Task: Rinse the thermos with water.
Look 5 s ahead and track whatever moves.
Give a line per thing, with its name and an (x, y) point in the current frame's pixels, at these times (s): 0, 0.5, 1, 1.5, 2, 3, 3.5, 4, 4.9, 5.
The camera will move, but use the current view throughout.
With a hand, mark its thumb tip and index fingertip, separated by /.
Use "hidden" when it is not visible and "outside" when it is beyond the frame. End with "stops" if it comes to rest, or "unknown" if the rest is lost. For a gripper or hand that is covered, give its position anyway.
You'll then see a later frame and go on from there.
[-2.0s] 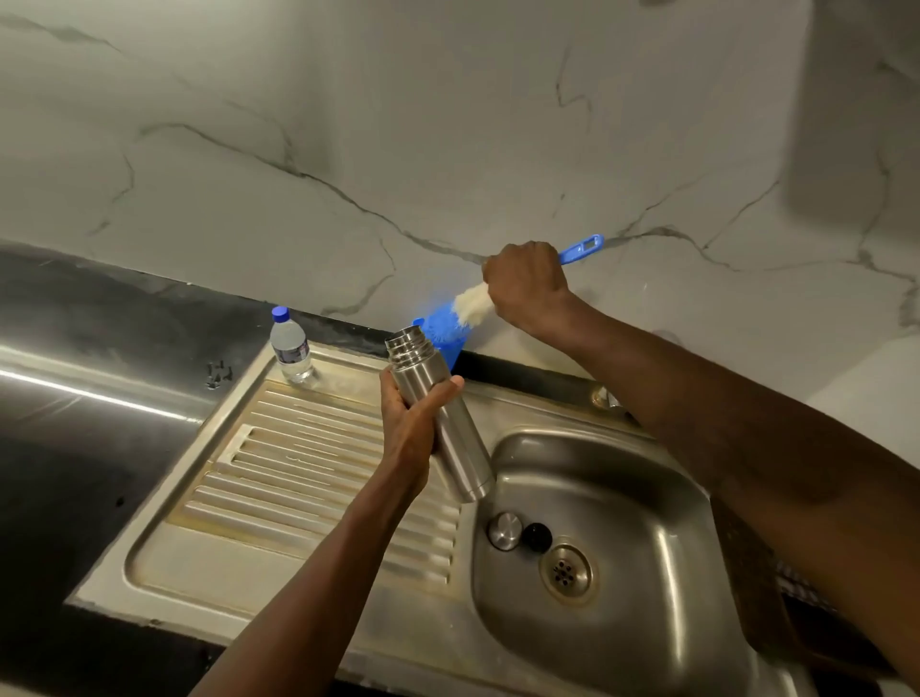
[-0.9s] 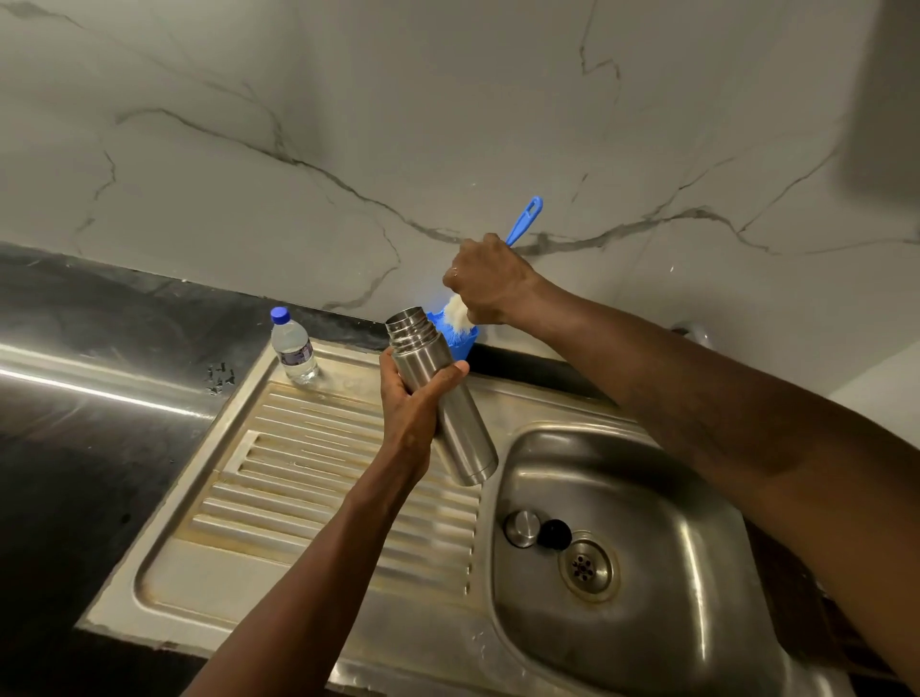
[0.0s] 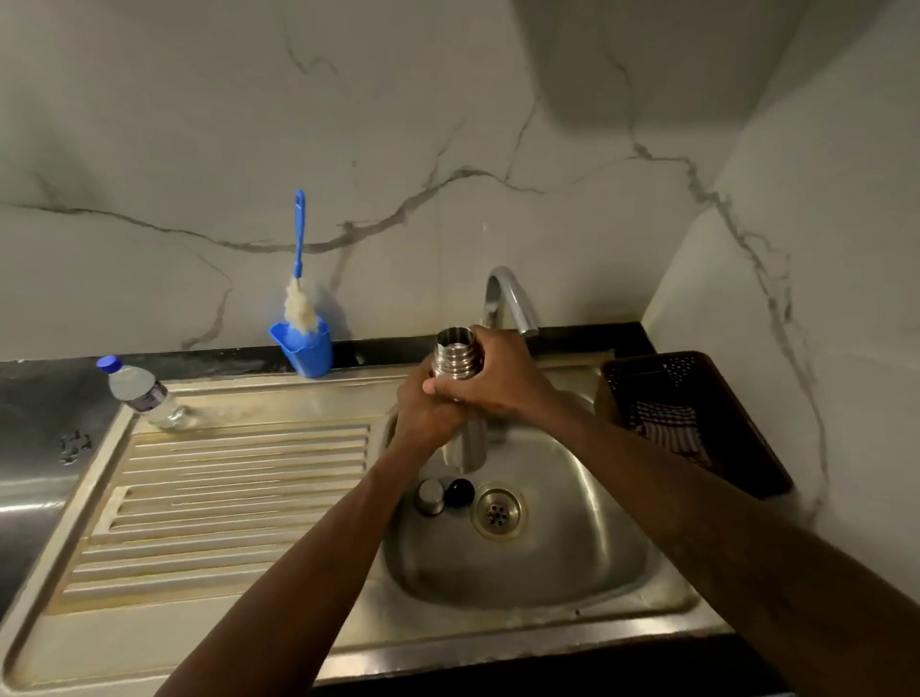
stainless steel thermos: (460, 402) (537, 435) (528, 430) (516, 444) (504, 441) (515, 391) (502, 394) (514, 413) (485, 415) (483, 434)
left hand: (495, 406)/(471, 372) (508, 336)/(497, 363) (482, 333)/(483, 358) (500, 382)/(511, 417) (526, 399)/(522, 416) (551, 395)/(535, 380) (491, 356)/(485, 376) (503, 360)/(493, 367) (471, 398)/(466, 394) (478, 449)/(475, 420)
right hand: (425, 388)/(452, 344) (508, 423)/(528, 394) (501, 417)/(518, 391) (504, 392)/(523, 366) (510, 388)/(504, 405) (532, 401)/(524, 399) (492, 390)/(495, 406) (488, 433)/(505, 398) (510, 432)/(504, 392) (508, 429)/(484, 394)

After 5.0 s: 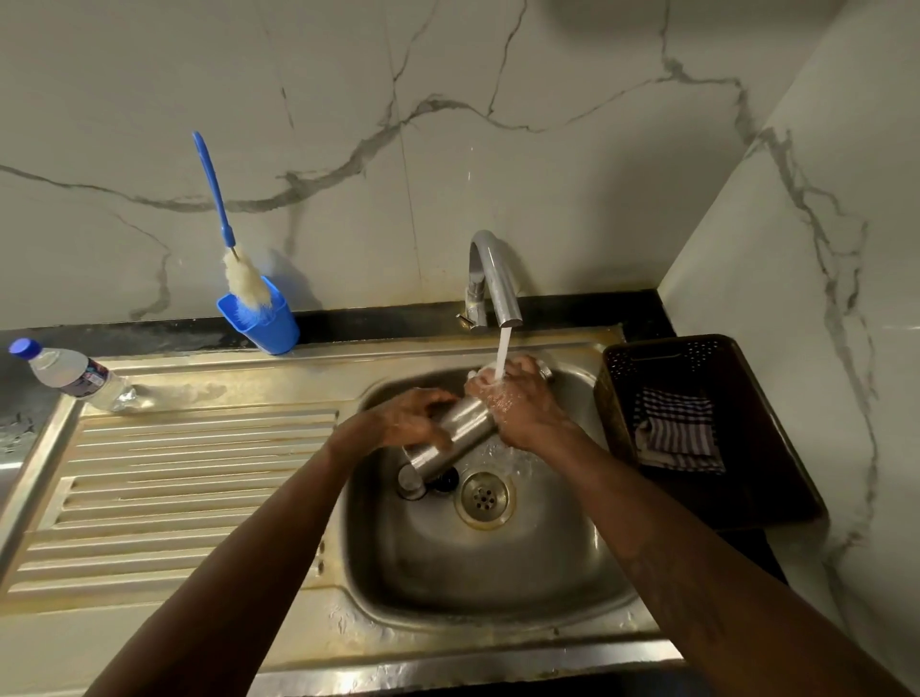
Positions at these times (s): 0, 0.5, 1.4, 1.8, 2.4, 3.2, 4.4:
stainless steel thermos: (463, 427) (483, 426) (499, 422) (504, 417) (501, 425) stops
left hand: (454, 446)/(455, 408) (497, 474)/(473, 403) (458, 302)/(462, 323) (463, 319)/(458, 324) (451, 319)/(454, 327) (460, 315)/(459, 324) (463, 311)/(465, 321)
right hand: (491, 421)/(466, 380) (504, 379)/(515, 341) (468, 413)/(493, 371) (476, 404)/(502, 365) (473, 413)/(496, 370) (478, 418)/(499, 382) (481, 415)/(491, 382)

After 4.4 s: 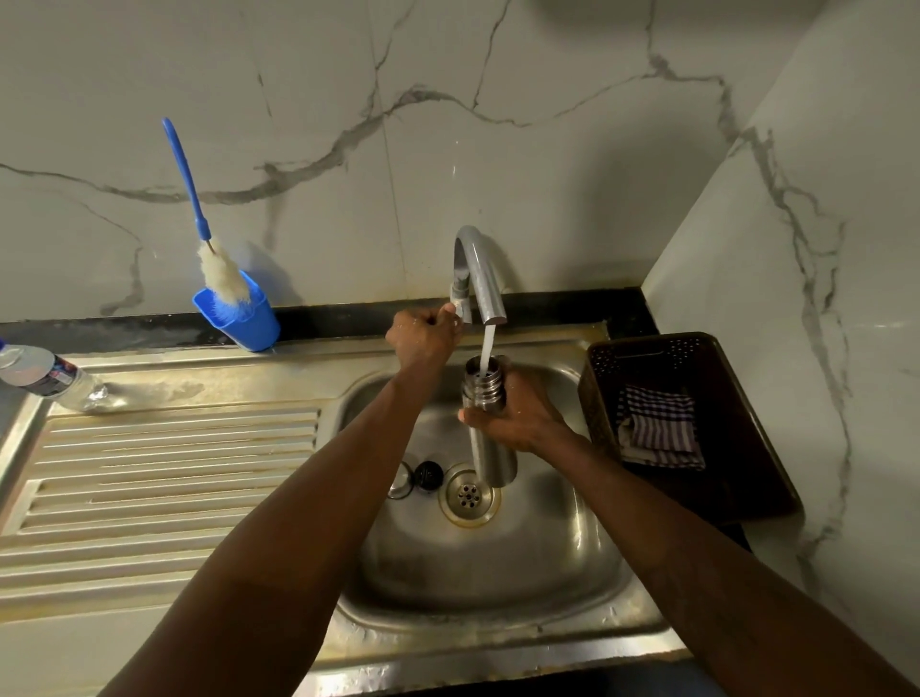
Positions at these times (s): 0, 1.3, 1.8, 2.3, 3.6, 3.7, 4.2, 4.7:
stainless steel thermos: (489, 425) (487, 453) (476, 430) (484, 391) (488, 386) (486, 386) (504, 413) (501, 429)
left hand: (448, 308)/(450, 319) (460, 360)/(483, 389) (495, 396)/(494, 410) (467, 349)/(484, 378) (478, 354)/(498, 369) (468, 358)/(483, 373) (496, 335)/(483, 355) (488, 344)/(488, 342)
right hand: (465, 413)/(475, 380) (463, 420)/(468, 401) (478, 384)/(468, 416) (473, 348)/(466, 366) (489, 357)/(518, 364) (498, 360)/(519, 379) (482, 446)/(487, 401) (474, 447)/(476, 422)

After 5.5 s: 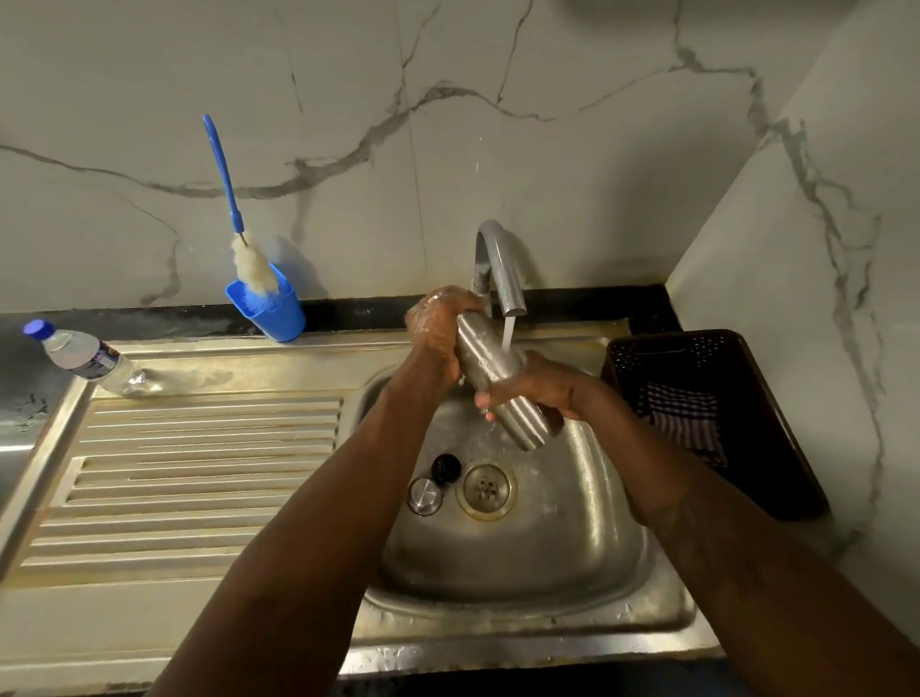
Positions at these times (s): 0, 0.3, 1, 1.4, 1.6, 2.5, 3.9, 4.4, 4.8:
stainless steel thermos: (496, 374) (468, 359) (459, 347) (464, 362) (479, 382) (504, 393) (497, 441) (503, 463) (511, 458)
left hand: (480, 307)/(464, 307) (455, 310)/(434, 326) (422, 299)/(406, 312) (442, 306)/(416, 309) (477, 317)/(453, 316) (505, 319)/(496, 330) (479, 315)/(479, 307) (494, 352)/(478, 294) (490, 392)/(482, 394)
right hand: (479, 408)/(493, 376) (477, 410)/(502, 366) (518, 341)/(512, 351) (496, 356)/(486, 363) (467, 378)/(463, 359) (472, 406)/(495, 383) (474, 445)/(483, 409) (478, 430)/(495, 435) (482, 417)/(471, 429)

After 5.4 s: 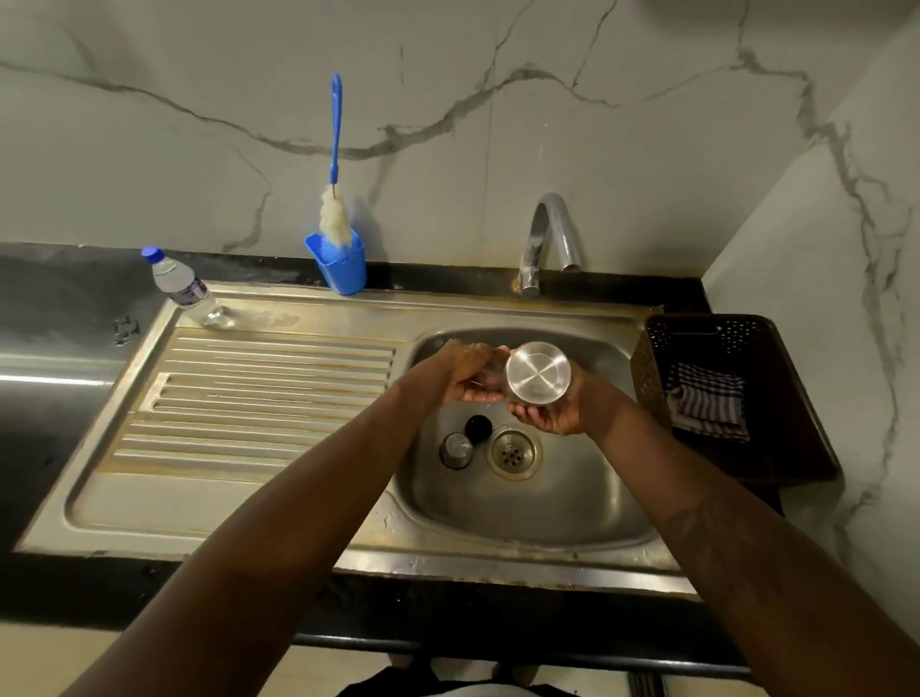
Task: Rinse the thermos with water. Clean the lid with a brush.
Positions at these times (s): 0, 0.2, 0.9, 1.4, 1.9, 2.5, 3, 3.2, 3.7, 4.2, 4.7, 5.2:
stainless steel thermos: (536, 374) (513, 386) (290, 358) (147, 389) (147, 400) (134, 397) (122, 415) stops
black thermos lid: (477, 428) (477, 428) (477, 428) (477, 428) (477, 428) (477, 428) (477, 428) (477, 428) (477, 428) (477, 428) (479, 424) (442, 375)
left hand: (499, 362)/(505, 365) (486, 356)/(489, 364) (245, 399)/(258, 346) (126, 446)/(95, 397) (137, 448)/(101, 405) (171, 436)/(142, 447) (394, 421)/(371, 401) (446, 436)/(432, 409) (475, 469)/(456, 438) (476, 454)/(464, 417) (487, 430)/(483, 416) (457, 380)/(435, 357)
right hand: (511, 358)/(505, 394) (487, 351)/(484, 383) (222, 393)/(254, 337) (78, 438)/(91, 379) (87, 447)/(96, 387) (133, 437)/(158, 362) (393, 394)/(393, 377) (452, 409)/(445, 398) (486, 436)/(480, 423) (491, 438)/(484, 425) (497, 434)/(492, 425) (463, 372)/(459, 367)

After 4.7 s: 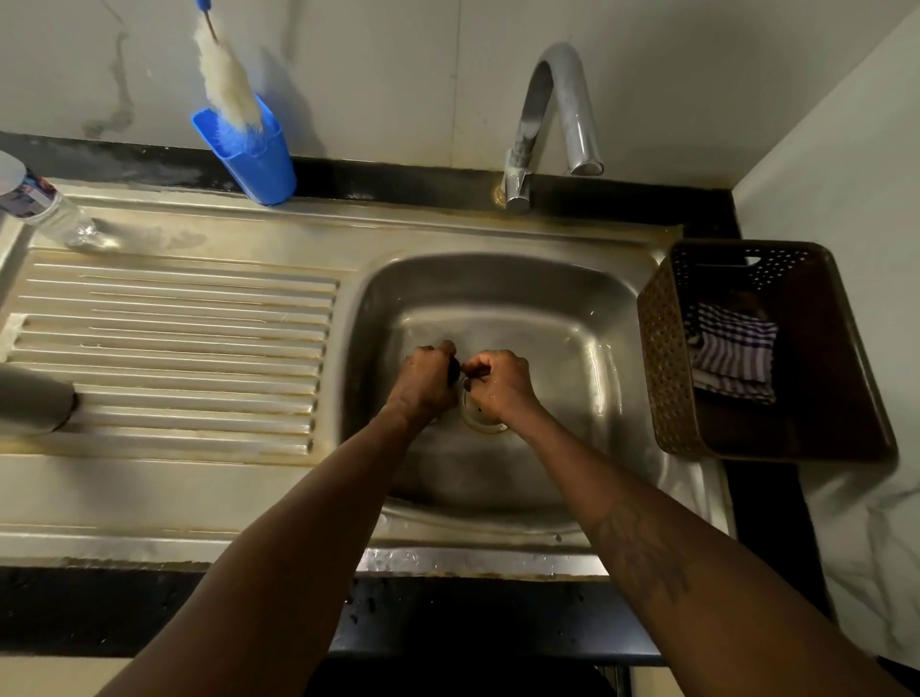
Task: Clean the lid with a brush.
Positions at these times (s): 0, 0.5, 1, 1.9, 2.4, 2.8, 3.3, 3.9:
blue and white bottle brush: (216, 36) (216, 36) (216, 36) outside outside outside (354, 229) (429, 284)
black thermos lid: (450, 369) (398, 316) (209, 186) (214, 152) (230, 157) (275, 175) (305, 213) (367, 237)
left hand: (458, 379)/(454, 362) (418, 326)/(390, 294) (238, 196)/(198, 164) (218, 175)/(210, 188) (238, 177)/(231, 173) (262, 162)/(266, 160) (283, 186)/(313, 160) (363, 207)/(381, 203)
right hand: (471, 385)/(465, 374) (427, 315)/(421, 308) (228, 131)/(246, 128) outside outside outside (383, 297)/(336, 232) (381, 227)/(431, 249)

